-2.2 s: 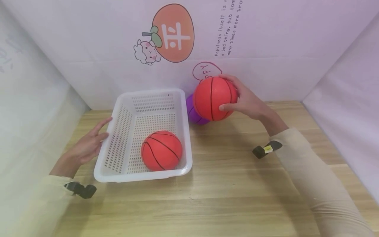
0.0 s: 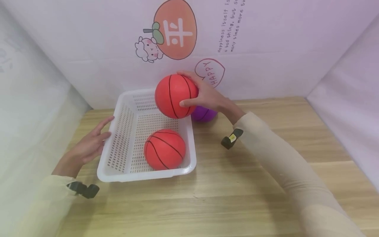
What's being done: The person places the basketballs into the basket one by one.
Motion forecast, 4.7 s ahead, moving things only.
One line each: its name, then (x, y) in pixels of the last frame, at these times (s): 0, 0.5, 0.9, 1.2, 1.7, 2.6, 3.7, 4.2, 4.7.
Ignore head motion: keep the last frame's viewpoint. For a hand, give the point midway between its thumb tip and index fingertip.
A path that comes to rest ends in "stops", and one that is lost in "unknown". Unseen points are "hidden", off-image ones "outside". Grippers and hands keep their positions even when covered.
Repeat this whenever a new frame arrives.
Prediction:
red basketball: (176, 96) (170, 99) (166, 102) (163, 105) (162, 110) (163, 115) (162, 111) stops
right hand: (182, 87) (174, 89) (168, 93) (164, 99) (162, 104) (161, 112) (163, 105) (169, 102) (176, 99)

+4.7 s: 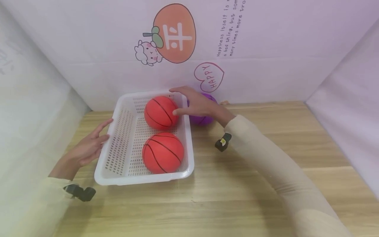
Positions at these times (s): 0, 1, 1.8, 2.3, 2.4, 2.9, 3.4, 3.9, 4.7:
right hand: (175, 102) (200, 96) (216, 95) (222, 97) (223, 97) (222, 97) (221, 98) (217, 98) (208, 101)

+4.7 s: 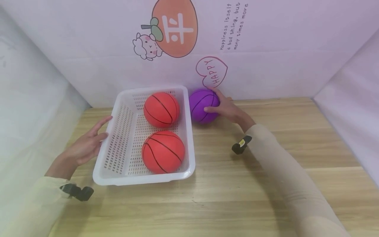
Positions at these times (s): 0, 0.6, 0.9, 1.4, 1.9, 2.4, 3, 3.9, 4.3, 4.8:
purple basketball: (204, 106) (205, 107) (206, 106) (210, 103) (212, 104) (210, 104) (199, 103) (171, 102) (161, 105) (148, 105)
right hand: (210, 98) (210, 99) (212, 99) (217, 96) (219, 96) (217, 95) (206, 94) (178, 93) (168, 94) (156, 95)

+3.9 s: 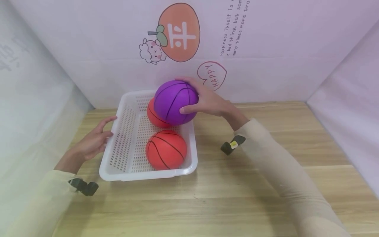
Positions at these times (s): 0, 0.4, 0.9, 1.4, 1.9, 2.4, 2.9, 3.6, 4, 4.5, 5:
purple basketball: (176, 102) (167, 104) (155, 104) (145, 106) (136, 115) (135, 116) (133, 123) stops
right hand: (181, 94) (173, 94) (162, 95) (150, 99) (139, 108) (136, 111) (133, 120) (131, 123) (134, 119) (142, 115) (158, 110)

